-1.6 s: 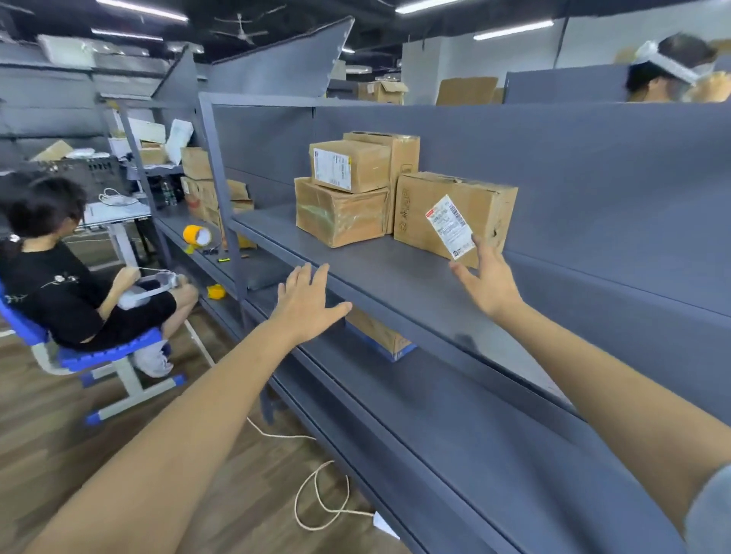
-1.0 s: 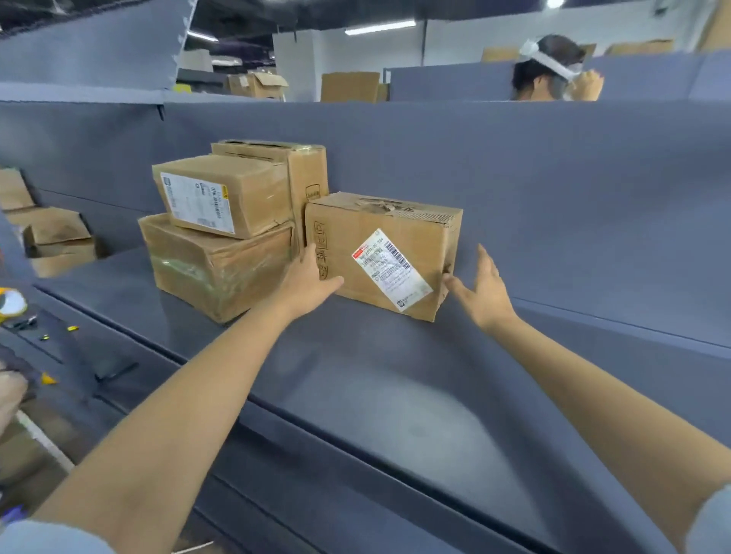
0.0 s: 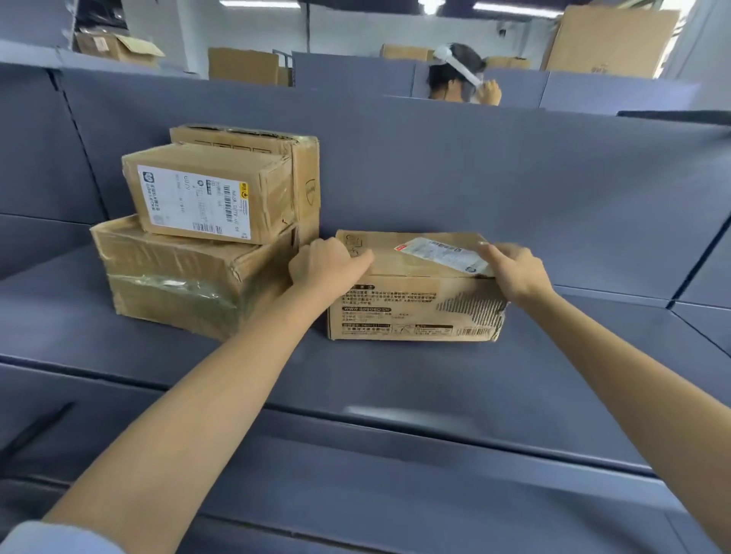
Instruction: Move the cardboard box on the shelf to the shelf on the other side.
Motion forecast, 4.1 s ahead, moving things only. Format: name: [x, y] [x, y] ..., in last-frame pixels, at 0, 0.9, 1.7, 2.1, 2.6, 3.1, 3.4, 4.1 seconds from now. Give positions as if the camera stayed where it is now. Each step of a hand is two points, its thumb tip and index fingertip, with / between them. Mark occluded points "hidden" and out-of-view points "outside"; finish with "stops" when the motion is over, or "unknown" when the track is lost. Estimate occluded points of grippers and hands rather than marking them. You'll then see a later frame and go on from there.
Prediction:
printed cardboard box with diagonal label: [417, 288] [426, 306] stops
small box with white and yellow label: [209, 193] [209, 193] [198, 192] [189, 84] [430, 48] [474, 126] stops
crumpled box wrapped in clear tape: [188, 280] [188, 280] [187, 294] [191, 229] [399, 192] [436, 231] [432, 229] [442, 226]
wide square cardboard box: [274, 162] [274, 162] [274, 162] [274, 162] [274, 162] [274, 162] [274, 162] [239, 207]
left hand: [367, 243]/[339, 259] [143, 214]/[96, 193] [142, 222]/[137, 211] [110, 123]/[99, 113] [378, 121]/[334, 81] [417, 184]/[392, 142] [415, 169]/[384, 121] [208, 202]/[177, 179]
right hand: [477, 241]/[479, 259] [246, 241]/[293, 209] [177, 264]/[261, 211] [211, 177]/[258, 122] [445, 143]/[452, 96] [487, 198]/[497, 170] [485, 196]/[519, 157] [236, 204]/[268, 142]

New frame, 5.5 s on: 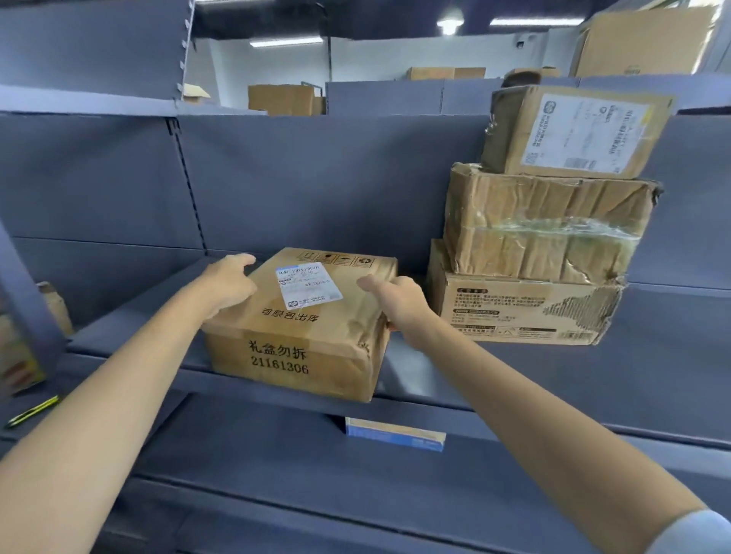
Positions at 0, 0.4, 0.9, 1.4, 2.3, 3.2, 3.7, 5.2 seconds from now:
printed cardboard box with diagonal label: [525, 306] [525, 306] [521, 309] [531, 284] [338, 268] [334, 260] [401, 255] outside
small box with white and yellow label: [579, 133] [579, 133] [573, 131] [587, 79] [346, 16] [356, 24] [447, 29] hidden
crumpled box wrapped in clear tape: [548, 226] [548, 226] [542, 226] [552, 190] [335, 153] [333, 154] [413, 153] hidden
wide square cardboard box: [303, 320] [345, 328] [358, 334] [358, 334] [358, 334] [339, 342] [409, 333] outside
left hand: [249, 286]/[252, 256] [299, 259]/[297, 241] [513, 252]/[444, 235] [518, 226]/[463, 221] [295, 214]/[286, 202] [274, 284]/[220, 278] [332, 254]/[308, 259] outside
right hand: [354, 278]/[368, 295] [440, 298]/[460, 320] [582, 263]/[628, 255] [580, 241]/[589, 242] [382, 202]/[389, 213] [415, 252]/[401, 258] [487, 263]/[481, 292] unknown

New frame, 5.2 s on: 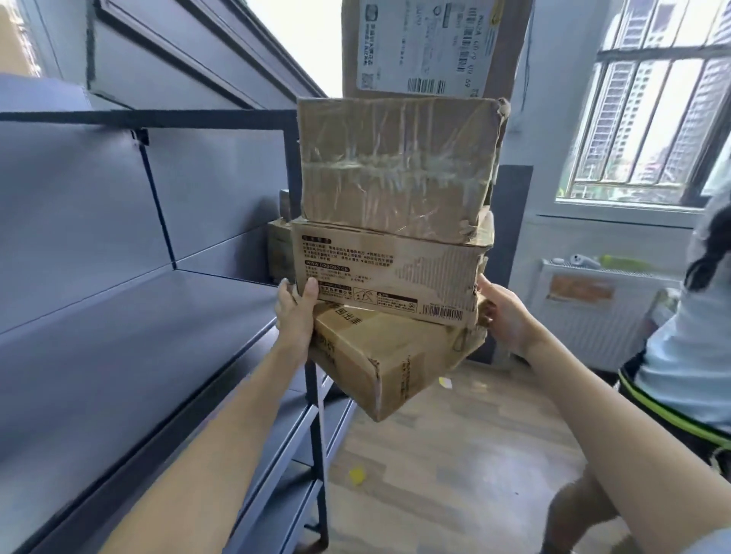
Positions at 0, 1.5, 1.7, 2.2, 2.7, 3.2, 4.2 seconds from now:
printed cardboard box with diagonal label: [391, 272] [357, 276] [337, 286] [306, 304] [305, 306] [300, 299] [301, 295]
small box with white and yellow label: [434, 48] [336, 195] [288, 208] [216, 234] [232, 238] [229, 228] [234, 226]
crumpled box wrapped in clear tape: [400, 169] [339, 246] [304, 261] [253, 287] [258, 294] [251, 280] [256, 279]
wide square cardboard box: [388, 356] [363, 326] [352, 328] [331, 338] [320, 338] [318, 325] [315, 314]
left hand: [315, 273]/[288, 276] [314, 310]/[294, 315] [298, 318]/[278, 332] [284, 341]/[264, 359] [280, 344]/[271, 360] [310, 327]/[281, 330] [324, 331]/[297, 325]
right hand: [469, 274]/[460, 294] [378, 274]/[376, 284] [354, 275]/[351, 286] [328, 300]/[329, 296] [327, 302]/[328, 296] [339, 308]/[330, 297] [337, 294]/[332, 285]

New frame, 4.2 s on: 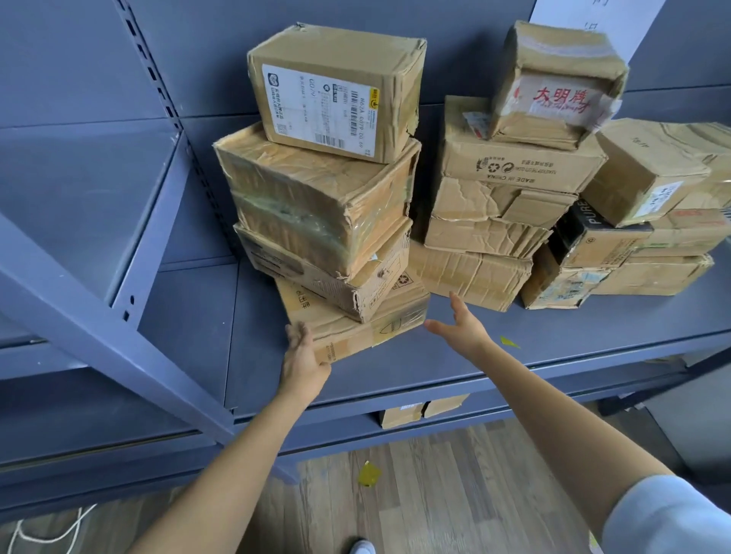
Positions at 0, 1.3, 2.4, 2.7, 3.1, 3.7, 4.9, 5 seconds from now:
printed cardboard box with diagonal label: [331, 280] [431, 255] [431, 255] [431, 255] [431, 255] [431, 255] hidden hidden
crumpled box wrapped in clear tape: [318, 203] [287, 202] stops
wide square cardboard box: [354, 320] [421, 308] stops
small box with red-printed tape: [557, 87] [557, 87] [549, 79] [533, 82] [527, 86] [503, 30] hidden hidden
small oblong box marked AEBE: [640, 171] [640, 171] [617, 179] [627, 170] [636, 153] [662, 89] hidden hidden
left hand: [325, 360]/[301, 316] [535, 252]/[507, 199] [624, 87]/[577, 61] [594, 61]/[569, 67] [581, 101]/[563, 61] [536, 66]/outside unknown
right hand: [424, 319]/[453, 290] [604, 255]/[608, 216] [631, 178]/[686, 151] [648, 168]/[690, 155] [655, 153]/[704, 138] [669, 99]/outside unknown

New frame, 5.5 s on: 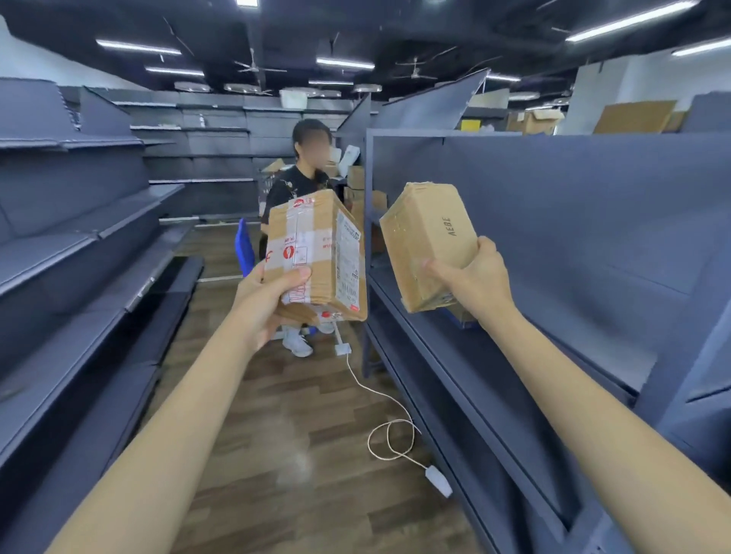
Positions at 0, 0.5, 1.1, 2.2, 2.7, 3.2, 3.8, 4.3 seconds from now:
small box with red-printed tape: [316, 256] [417, 205] [448, 200] [481, 198] [474, 196] [455, 205] [471, 212] [466, 204]
small oblong box marked AEBE: [429, 246] [498, 209] [519, 219] [530, 240] stops
left hand: [312, 272]/[304, 259] [413, 210]/[407, 208] [435, 198]/[445, 199] [466, 195]/[481, 200] [455, 190]/[472, 195] [458, 192]/[477, 178] [464, 202]/[472, 189] [458, 198]/[453, 200]
right hand: [421, 258]/[461, 241] [488, 212]/[526, 210] [506, 216]/[543, 219] [494, 197]/[518, 203] [472, 202]/[492, 200] [458, 207]/[485, 189] [472, 221]/[482, 217] [473, 201]/[482, 193]

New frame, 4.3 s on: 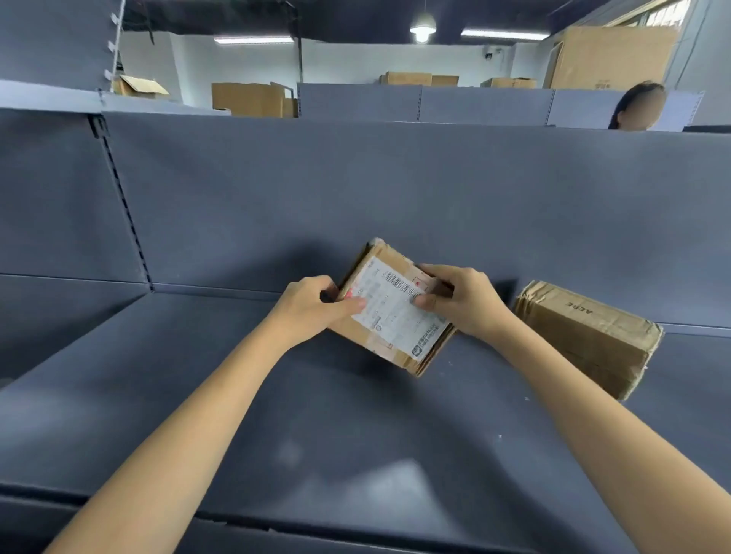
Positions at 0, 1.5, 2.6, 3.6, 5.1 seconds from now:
small box with red-printed tape: [392, 306] [357, 286] [349, 284] stops
small oblong box marked AEBE: [591, 337] [591, 337] [511, 354] [495, 348] [448, 306]
left hand: [363, 299]/[343, 305] [343, 271]/[311, 227] [477, 330]/[447, 307] [442, 339]/[444, 295] [414, 304]/[423, 276]
right hand: [413, 296]/[408, 267] [390, 315]/[424, 279] [565, 344]/[558, 366] [550, 372]/[570, 320] [470, 330]/[473, 301]

